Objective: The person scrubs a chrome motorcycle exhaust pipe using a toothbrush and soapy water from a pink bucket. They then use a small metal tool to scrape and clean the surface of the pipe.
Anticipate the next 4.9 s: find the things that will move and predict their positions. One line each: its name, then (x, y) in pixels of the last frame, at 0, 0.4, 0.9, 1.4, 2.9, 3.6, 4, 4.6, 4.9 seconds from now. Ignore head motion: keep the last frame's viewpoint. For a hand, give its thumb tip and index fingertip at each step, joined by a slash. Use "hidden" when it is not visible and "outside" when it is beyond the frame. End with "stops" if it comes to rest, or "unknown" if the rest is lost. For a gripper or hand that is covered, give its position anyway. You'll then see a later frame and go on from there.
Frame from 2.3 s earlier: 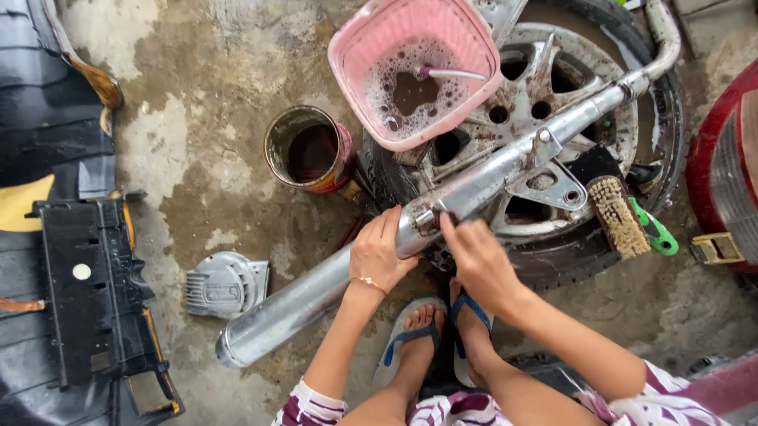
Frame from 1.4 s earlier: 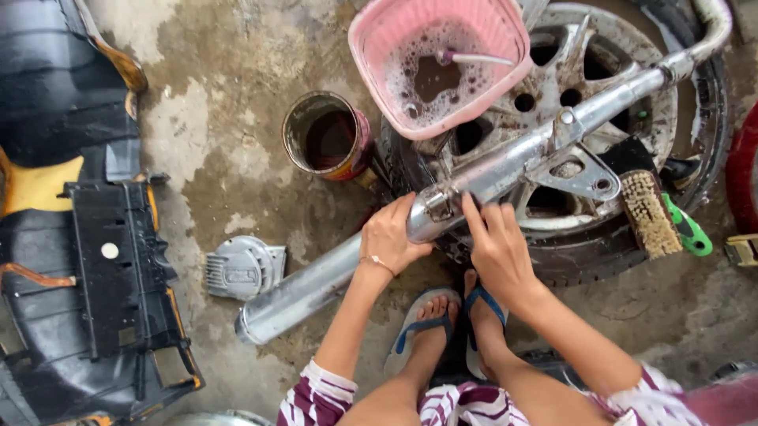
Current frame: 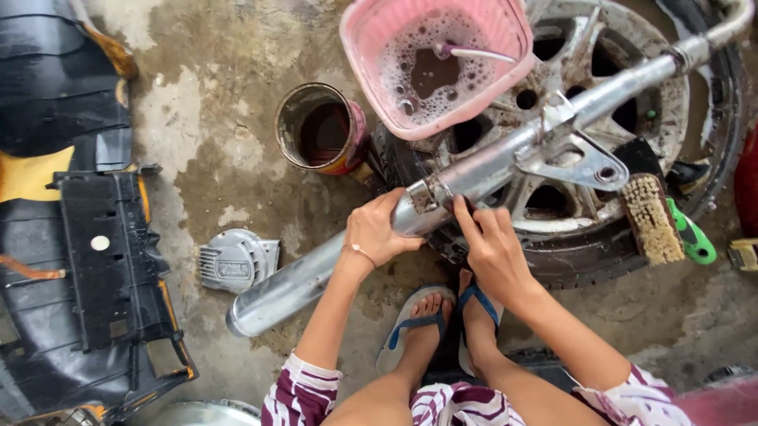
small dark piece of sandpaper: (459, 202) (450, 188) (453, 200) (451, 196) (452, 206) (448, 208) (440, 185) (443, 198) (445, 199)
left hand: (419, 242)/(404, 194) (419, 244)/(401, 194) (419, 244)/(404, 197) (420, 247)/(404, 199) (436, 217)/(428, 209) (433, 217)/(423, 208) (431, 217)/(425, 209) (428, 209)/(419, 200) (430, 211)/(420, 201)
right hand: (495, 225)/(456, 201) (483, 204)/(448, 188) (485, 221)/(450, 202) (486, 224)/(448, 203) (465, 225)/(449, 206) (460, 234)/(443, 212) (457, 209)/(437, 183) (466, 225)/(442, 198) (465, 219)/(441, 193)

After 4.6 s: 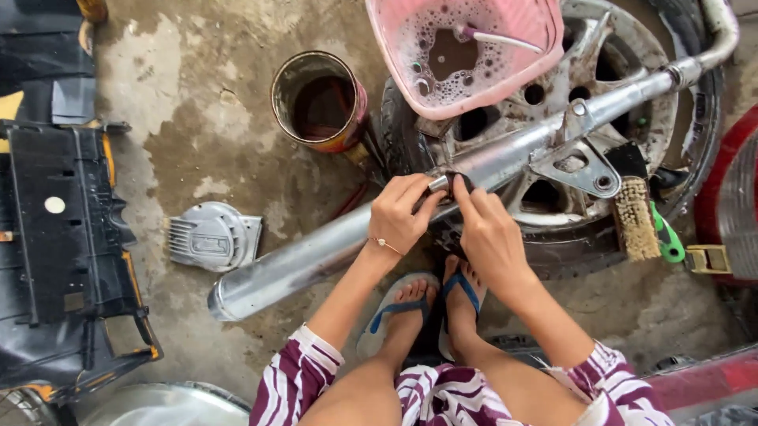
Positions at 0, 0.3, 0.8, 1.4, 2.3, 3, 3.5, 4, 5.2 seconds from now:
chrome motorcycle exhaust pipe: (462, 174) (461, 174) (464, 179) (469, 190) (469, 189) (465, 191) (463, 191) (460, 194) (471, 190)
small dark piece of sandpaper: (458, 181) (461, 182) (464, 171) (471, 197) (470, 190) (462, 175) (456, 173) (456, 177) (501, 172)
left hand: (443, 191)/(434, 181) (444, 193)/(435, 182) (447, 202)/(442, 193) (457, 216)/(455, 210) (457, 223)/(455, 216) stops
right hand: (477, 210)/(458, 181) (478, 203)/(457, 176) (481, 193)/(463, 171) (487, 217)/(466, 193) (493, 219)/(472, 195) (494, 182)/(466, 176) (488, 178)/(462, 173) (476, 188)/(460, 178) (525, 204)/(500, 176)

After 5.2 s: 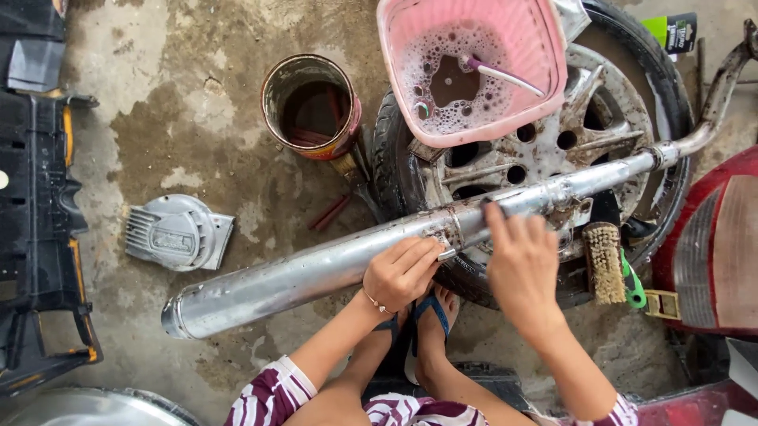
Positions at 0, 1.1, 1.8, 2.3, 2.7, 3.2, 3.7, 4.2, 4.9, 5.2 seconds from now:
small dark piece of sandpaper: (490, 206) (521, 198) (497, 208) (517, 199) (460, 210) (446, 225) (436, 221) (424, 233) (424, 229) (424, 239)
right hand: (510, 241)/(489, 210) (536, 233)/(519, 204) (526, 237)/(506, 212) (535, 230)/(515, 203) (484, 236)/(457, 214) (470, 247)/(447, 235) (459, 231)/(441, 226) (443, 236)/(433, 239) (443, 226)/(425, 234) (443, 230)/(428, 235)

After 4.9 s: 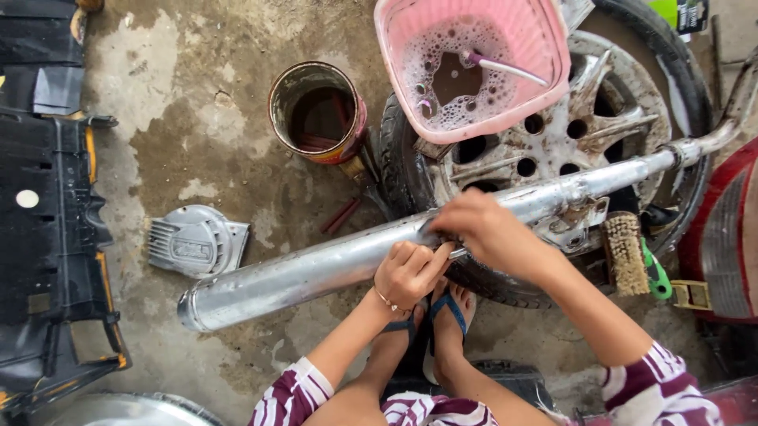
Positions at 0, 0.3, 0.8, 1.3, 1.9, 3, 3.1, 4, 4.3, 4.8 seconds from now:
chrome motorcycle exhaust pipe: (464, 220) (464, 221) (463, 219) (477, 222) (482, 217) (477, 213) stops
small dark piece of sandpaper: (431, 226) (432, 237) (444, 222) (500, 202) (524, 221) (519, 204) (507, 210) (523, 182) (475, 203) (532, 184)
left hand: (448, 256)/(448, 248) (450, 256)/(449, 245) (448, 256)/(447, 247) (453, 256)/(452, 244) (454, 245)/(448, 234) (445, 229)/(437, 218) stops
right hand: (451, 223)/(433, 231) (451, 226)/(436, 232) (466, 234)/(445, 231) (516, 227)/(510, 197) (524, 247)/(530, 215) (511, 205)/(513, 218) (500, 221)/(505, 227) (508, 228)/(514, 185) (483, 252)/(470, 212) (527, 228)/(516, 191)

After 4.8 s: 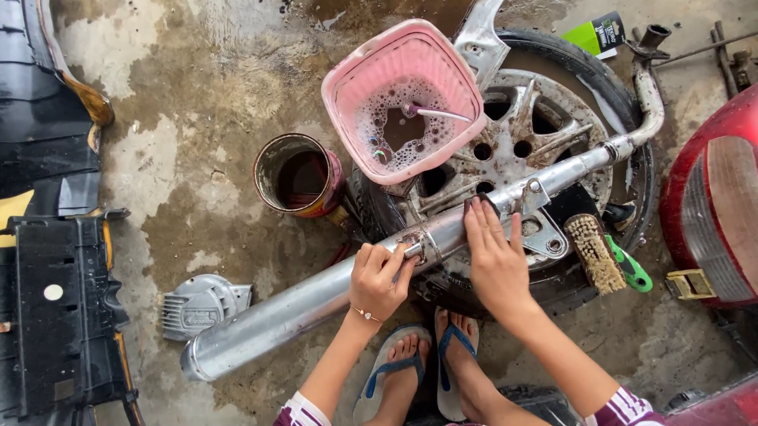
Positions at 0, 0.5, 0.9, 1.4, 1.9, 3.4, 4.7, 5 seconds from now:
small dark piece of sandpaper: (480, 204) (449, 232) (395, 115) (416, 174) (437, 229) (461, 219) (480, 203) (461, 217)
right hand: (486, 243)/(467, 212) (472, 265)/(441, 242) (403, 128)/(388, 113) (401, 146)/(396, 154) (455, 252)/(431, 232) (468, 231)/(456, 213) (487, 226)/(475, 202) (478, 241)/(464, 215)

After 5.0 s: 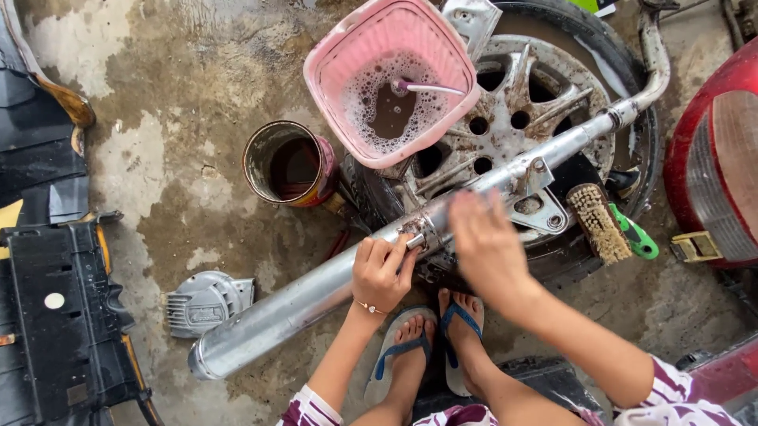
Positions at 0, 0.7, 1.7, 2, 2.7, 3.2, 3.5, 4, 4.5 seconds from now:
small dark piece of sandpaper: (459, 199) (441, 216) (455, 189) (437, 204) (444, 198) (449, 191) (437, 206) (430, 215) (431, 217)
right hand: (479, 222)/(462, 196) (445, 250)/(428, 221) (469, 212)/(449, 193) (452, 222)/(433, 207) (451, 214)/(439, 202) (457, 208)/(445, 196) (449, 218)/(438, 212) (433, 226)/(426, 222) (442, 223)/(439, 227)

